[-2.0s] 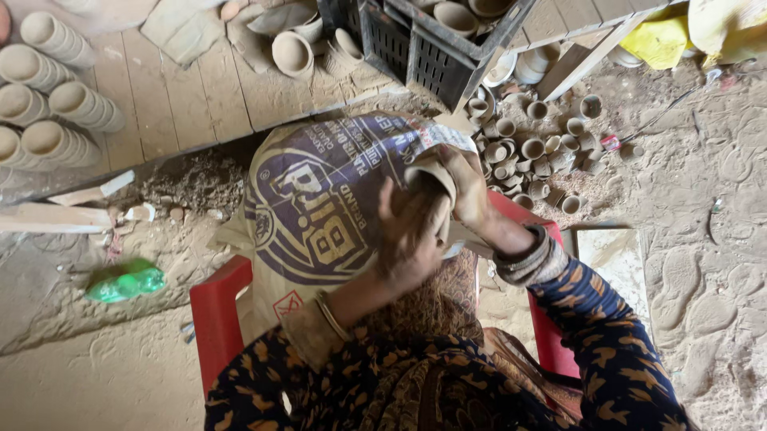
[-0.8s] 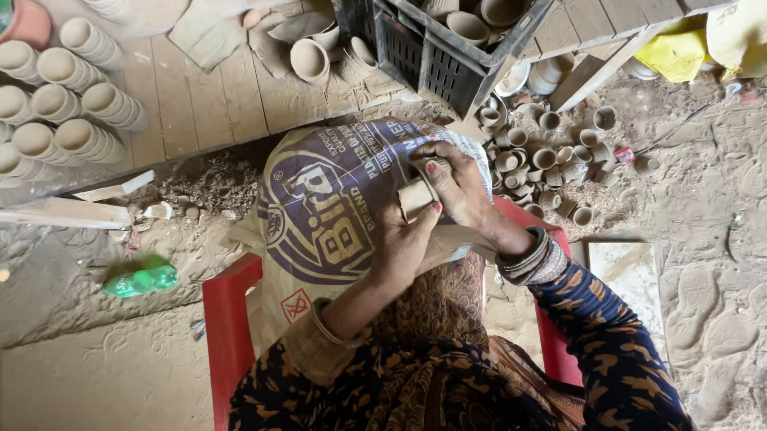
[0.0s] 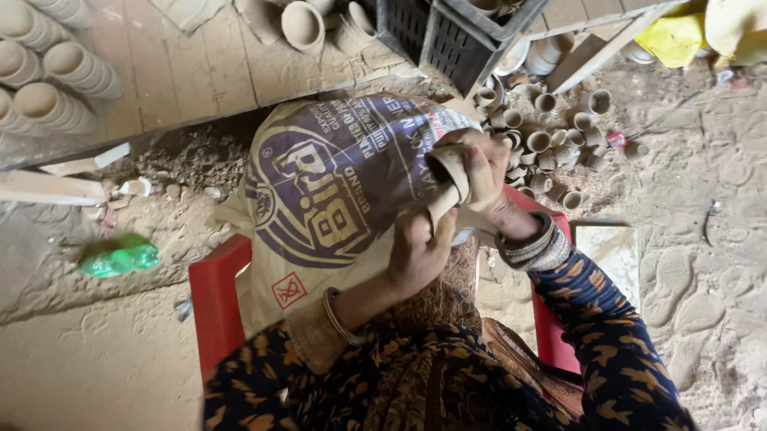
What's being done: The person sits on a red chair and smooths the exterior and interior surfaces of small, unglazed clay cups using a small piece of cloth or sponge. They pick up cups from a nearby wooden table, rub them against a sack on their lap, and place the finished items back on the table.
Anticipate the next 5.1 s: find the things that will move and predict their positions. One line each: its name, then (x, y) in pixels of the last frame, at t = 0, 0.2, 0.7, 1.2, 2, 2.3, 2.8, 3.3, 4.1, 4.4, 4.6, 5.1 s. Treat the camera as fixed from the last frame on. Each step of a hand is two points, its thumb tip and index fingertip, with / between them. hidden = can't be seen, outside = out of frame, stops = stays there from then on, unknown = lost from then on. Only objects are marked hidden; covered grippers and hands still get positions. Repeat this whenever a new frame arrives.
small clay cup: (451, 171) (434, 168) (451, 152) (464, 159) (446, 171) (439, 180) (430, 179) (439, 174) (432, 170) (443, 176) (421, 179) (416, 173)
beige sanding cloth: (441, 206) (391, 146) (364, 173) (352, 197) (402, 157) (412, 176) (389, 152) (364, 176) (417, 188) (438, 203) (411, 198) (406, 199)
left hand: (439, 208)/(445, 191) (427, 173)/(436, 164) (367, 189)/(368, 176) (353, 207)/(357, 190) (454, 186)/(449, 140) (450, 190)/(455, 154) (392, 157)/(398, 129) (382, 198)/(367, 160) (446, 190)/(441, 179) (440, 197)/(440, 197) (435, 194)/(423, 190) (421, 185)/(420, 184)
right hand: (446, 153)/(437, 139) (430, 151)/(425, 140) (470, 119)/(445, 115) (490, 126)/(433, 165) (437, 154)/(425, 137) (426, 164)/(421, 142) (423, 189)/(420, 150) (456, 142)/(416, 157) (444, 141)/(423, 147) (446, 156)/(427, 151) (427, 155)/(412, 161) (430, 146)/(415, 151)

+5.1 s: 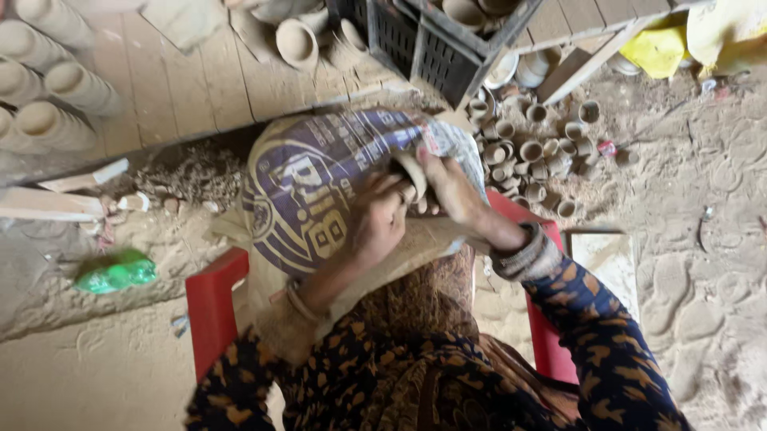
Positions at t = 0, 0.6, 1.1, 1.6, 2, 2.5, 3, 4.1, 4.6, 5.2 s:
small clay cup: (411, 176) (436, 167) (436, 189) (429, 196) (430, 189) (428, 198) (417, 197) (425, 162) (433, 173) (437, 194)
beige sanding cloth: (401, 201) (437, 200) (432, 219) (433, 227) (413, 212) (427, 227) (428, 219) (358, 201) (381, 188) (423, 184)
left hand: (416, 187)/(415, 187) (438, 206)/(433, 198) (435, 216)/(436, 212) (432, 208)/(432, 205) (422, 211)/(422, 202) (436, 220)/(428, 211) (423, 209)/(420, 203) (352, 213)/(359, 183) (381, 192)/(379, 166) (425, 201)/(414, 159)
right hand: (425, 149)/(410, 155) (439, 159)/(421, 153) (433, 179)/(421, 162) (416, 184)/(410, 166) (430, 183)/(414, 166) (423, 194)/(413, 174) (415, 177)/(402, 189) (452, 138)/(422, 139) (452, 143)/(420, 151) (417, 199)/(413, 176)

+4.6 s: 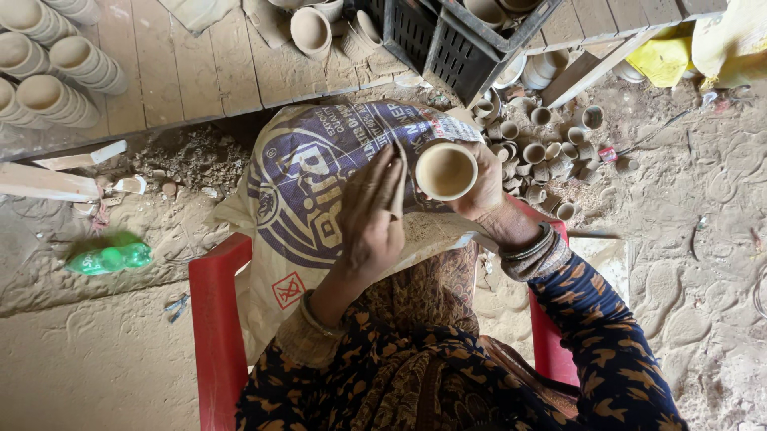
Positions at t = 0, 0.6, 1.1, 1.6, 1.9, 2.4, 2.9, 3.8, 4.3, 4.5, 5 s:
small clay cup: (446, 171) (446, 193) (437, 193) (436, 192) (459, 182) (418, 198) (411, 157) (406, 161) (421, 156) (468, 147) (468, 154)
beige sanding cloth: (398, 182) (440, 180) (417, 163) (412, 150) (445, 179) (396, 150) (376, 169) (373, 174) (375, 173) (354, 162) (372, 163)
left hand: (397, 186)/(398, 160) (440, 197)/(432, 155) (427, 184)/(417, 140) (430, 180)/(421, 134) (450, 201)/(443, 153) (384, 160)/(395, 139) (331, 156)/(353, 133) (346, 170)/(372, 148) (360, 177)/(373, 146) (334, 159)/(342, 139) (371, 172)/(370, 162)
right hand: (467, 142)/(435, 148) (428, 196)/(423, 174) (426, 182)/(420, 182) (439, 172)/(428, 171) (435, 165)/(435, 161) (423, 180)/(421, 180) (420, 162)/(423, 138) (415, 169)/(414, 150) (427, 160)/(416, 142) (491, 118)/(450, 118) (485, 123)/(445, 133)

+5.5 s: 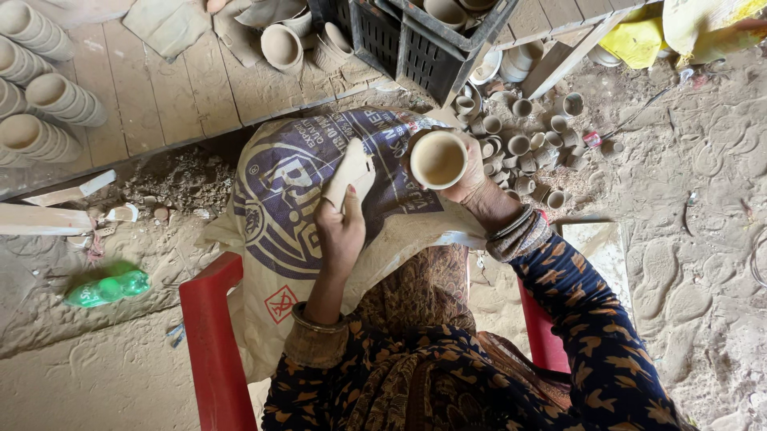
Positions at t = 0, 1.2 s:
small clay cup: (439, 160) (425, 181)
beige sanding cloth: (351, 175) (408, 183)
left hand: (351, 190)/(354, 176) (421, 187)/(412, 151)
right hand: (448, 125)/(418, 136) (416, 174)/(411, 159)

